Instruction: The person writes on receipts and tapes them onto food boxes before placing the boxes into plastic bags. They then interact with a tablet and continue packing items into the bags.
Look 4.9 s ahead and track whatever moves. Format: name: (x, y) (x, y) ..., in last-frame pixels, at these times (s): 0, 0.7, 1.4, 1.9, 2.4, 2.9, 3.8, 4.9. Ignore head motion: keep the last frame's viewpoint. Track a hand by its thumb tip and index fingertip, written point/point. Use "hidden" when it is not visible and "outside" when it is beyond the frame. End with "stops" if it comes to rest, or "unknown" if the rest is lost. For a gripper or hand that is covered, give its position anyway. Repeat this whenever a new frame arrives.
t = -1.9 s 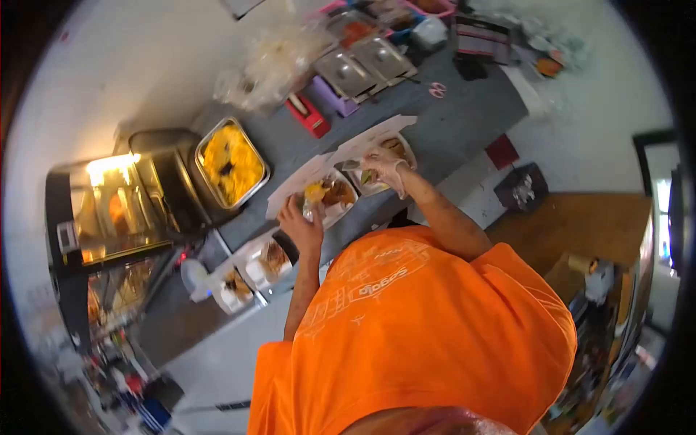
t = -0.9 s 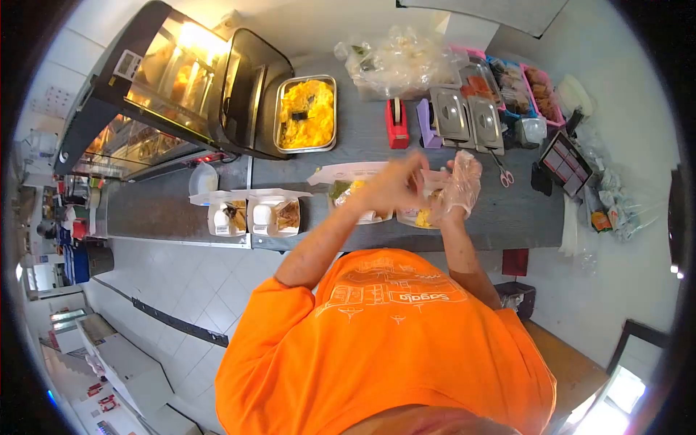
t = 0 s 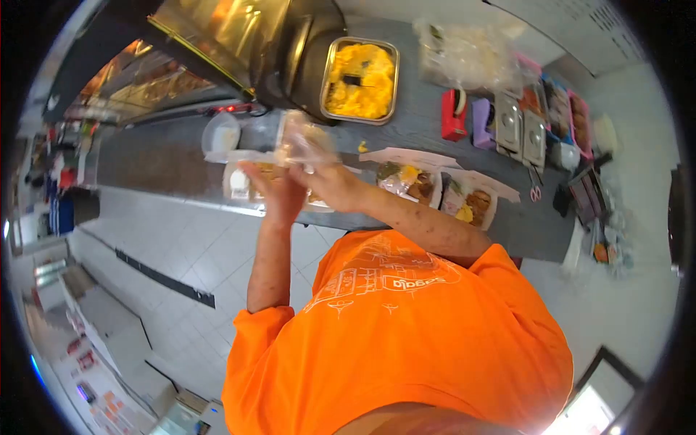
white paper receipt: hidden hidden (455, 220) (498, 250) (508, 253) (524, 227) (516, 208) hidden
blue pen: hidden hidden hidden hidden hidden (558, 217) (525, 233) (524, 233)
left hand: (238, 163)/(296, 132) (212, 139)/(202, 145) (450, 205)/(449, 190) (502, 246)/(493, 234) (507, 251)/(514, 242) (525, 223)/(530, 214) (513, 220)/(517, 204) unknown
right hand: (293, 172)/(289, 134) (406, 203)/(416, 203) (459, 219)/(457, 202) (569, 165)/(568, 162) (540, 155)/(536, 146) (562, 216)/(561, 214) (522, 222)/(526, 222) (522, 220)/(522, 224)

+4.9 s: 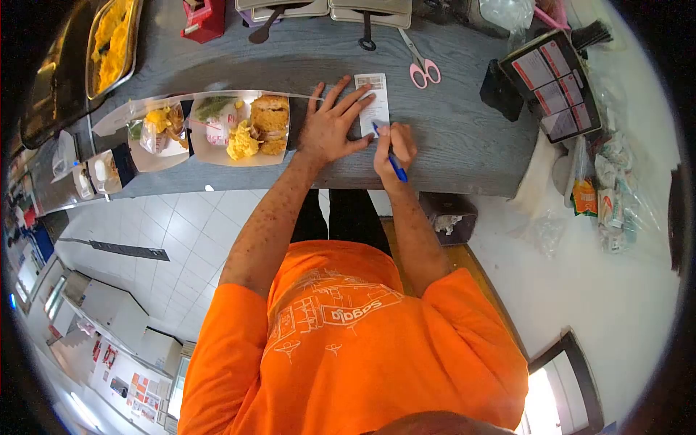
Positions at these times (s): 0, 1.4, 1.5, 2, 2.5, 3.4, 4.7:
orange Mang Katsu food box: (240, 128) (240, 128) (240, 128) (234, 136) (282, 124) (290, 122) (291, 128)
white paper receipt: hidden (373, 101) (372, 102) (386, 70) stops
blue pen: (390, 153) (388, 136) (397, 132) (373, 79) stops
right hand: (384, 127)/(385, 137) (382, 116)/(379, 122) (384, 113)/(380, 112) (286, 118)/(271, 63) (301, 162)/(302, 138) (334, 114)/(336, 108) (318, 178)/(307, 157)

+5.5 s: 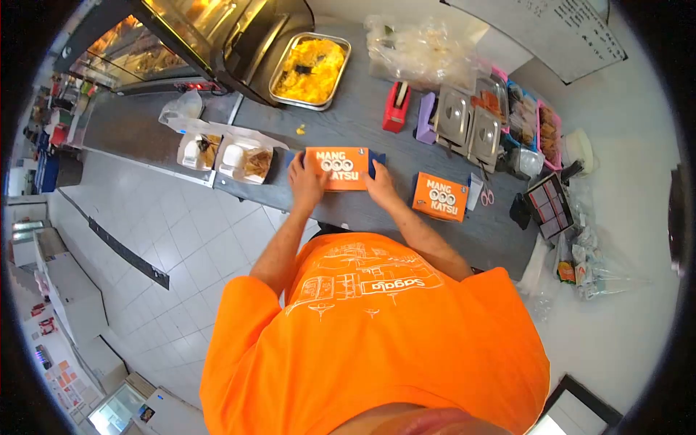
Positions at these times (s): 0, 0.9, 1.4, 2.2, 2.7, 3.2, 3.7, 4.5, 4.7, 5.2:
orange Mang Katsu food box: (336, 169) (342, 182) (343, 183) (350, 180) (350, 177) (344, 168) (345, 168) (338, 165) stops
left hand: (327, 168)/(311, 153) (310, 175)/(311, 177) (321, 198)/(335, 169) (340, 204)/(351, 184) (342, 203)/(351, 179) (340, 195)/(347, 169) (343, 196)/(346, 169) (351, 192)/(345, 174) (389, 210)/(394, 187) (429, 215)/(450, 202)
right hand: (363, 171)/(371, 160) (376, 171)/(373, 170) (364, 191)/(360, 172) (395, 107)/(391, 116) (402, 136)/(406, 140) (352, 182)/(355, 190) (387, 156)/(393, 158) (394, 133)/(393, 139) (424, 160)/(419, 164) (442, 212)/(435, 223)

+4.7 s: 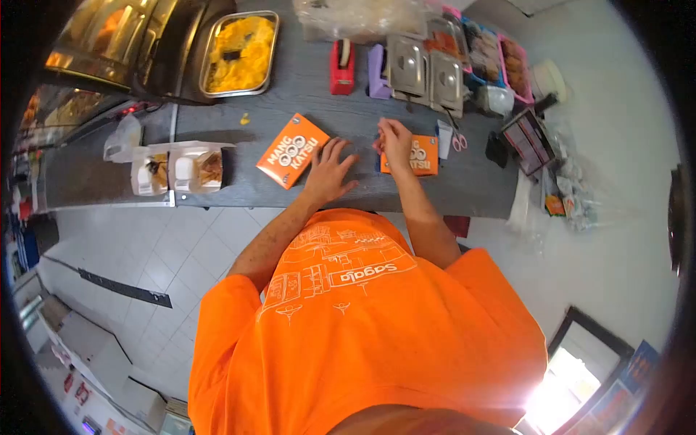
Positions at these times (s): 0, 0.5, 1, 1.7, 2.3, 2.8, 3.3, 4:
orange Mang Katsu food box: (412, 154) (414, 153) (388, 159) (318, 160) (338, 165) stops
orange Mang Katsu food box: (293, 151) (293, 151) (293, 151) (339, 164) (314, 173) hidden hidden hidden
white paper receipt: (444, 139) (444, 139) (444, 139) (444, 139) (420, 127) (338, 167) stops
left hand: (356, 182)/(357, 157) (401, 175)/(421, 158) (386, 183)/(383, 149) (319, 164)/(313, 151) (330, 175)/(308, 159) (340, 186)/(333, 165) stops
right hand: (382, 121)/(379, 127) (414, 170)/(409, 181) (400, 172)/(411, 169) (381, 145)/(386, 147) (427, 145)/(423, 142) (360, 122)/(367, 121) (344, 90)/(343, 90) (338, 141)/(351, 140)

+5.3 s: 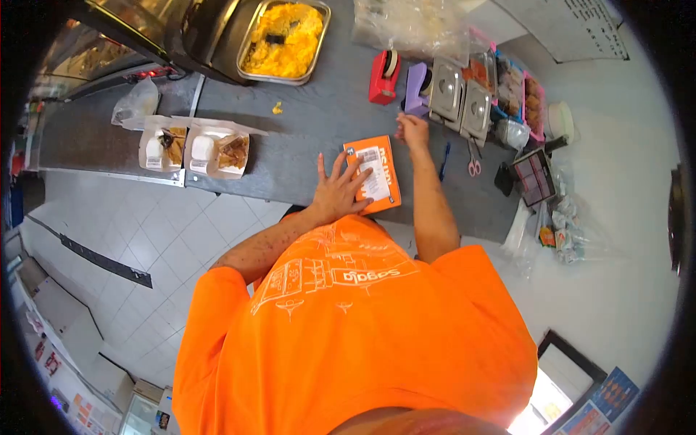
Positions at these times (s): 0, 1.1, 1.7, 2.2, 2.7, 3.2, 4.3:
orange Mang Katsu food box: (372, 174) (366, 168) (408, 171) (405, 171) (404, 170) (422, 172) (397, 170)
white paper receipt: (373, 174) (371, 168) (424, 175) (419, 174) (419, 174) (437, 177) (410, 177)
clear plastic glove: hidden hidden (514, 135) (520, 134) (514, 134) (539, 121) (433, 128)
left hand: (370, 201)/(369, 172) (373, 169)/(358, 144) (421, 175)/(429, 149) (413, 182)/(412, 159) (418, 181)/(416, 161) (436, 173)/(435, 154) (393, 173)/(392, 170)
right hand: (399, 116)/(396, 123) (390, 212)/(391, 188) (531, 127)/(533, 126) (526, 122)/(526, 124) (521, 126)/(522, 121) (549, 130)/(549, 126) (443, 153)/(441, 148)

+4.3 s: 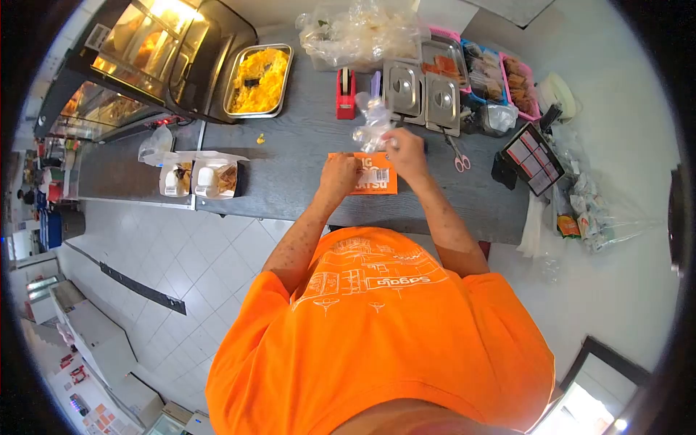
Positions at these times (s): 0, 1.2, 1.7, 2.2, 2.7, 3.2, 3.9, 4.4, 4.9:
orange Mang Katsu food box: (363, 174) (363, 175) (426, 224) (497, 199) stops
orange Mang Katsu food box: hidden hidden (406, 217) (475, 196) stops
white paper receipt: (373, 177) (362, 175) (427, 224) (497, 201) stops
blue pen: (425, 161) (425, 161) (425, 161) (425, 161) (413, 153) (353, 158) (360, 188) (348, 207) (355, 203)
white paper receipt: (202, 189) hidden hidden hidden (196, 197) (215, 192) (339, 182) stops
left hand: (354, 176)/(354, 174) (367, 164)/(365, 152) (429, 215)/(421, 201) (456, 199)/(457, 192) (205, 194)/(197, 190) (217, 199)/(214, 185) (330, 191)/(334, 177) (334, 200)/(335, 180) (335, 200)/(335, 179)
right hand: (387, 143)/(386, 139) (376, 199)/(384, 207) (445, 220)/(431, 215) (505, 183)/(513, 184) (400, 160)/(407, 153) (336, 161)/(340, 153) (348, 191)/(355, 189) (348, 203)/(344, 197) (353, 201)/(351, 196)

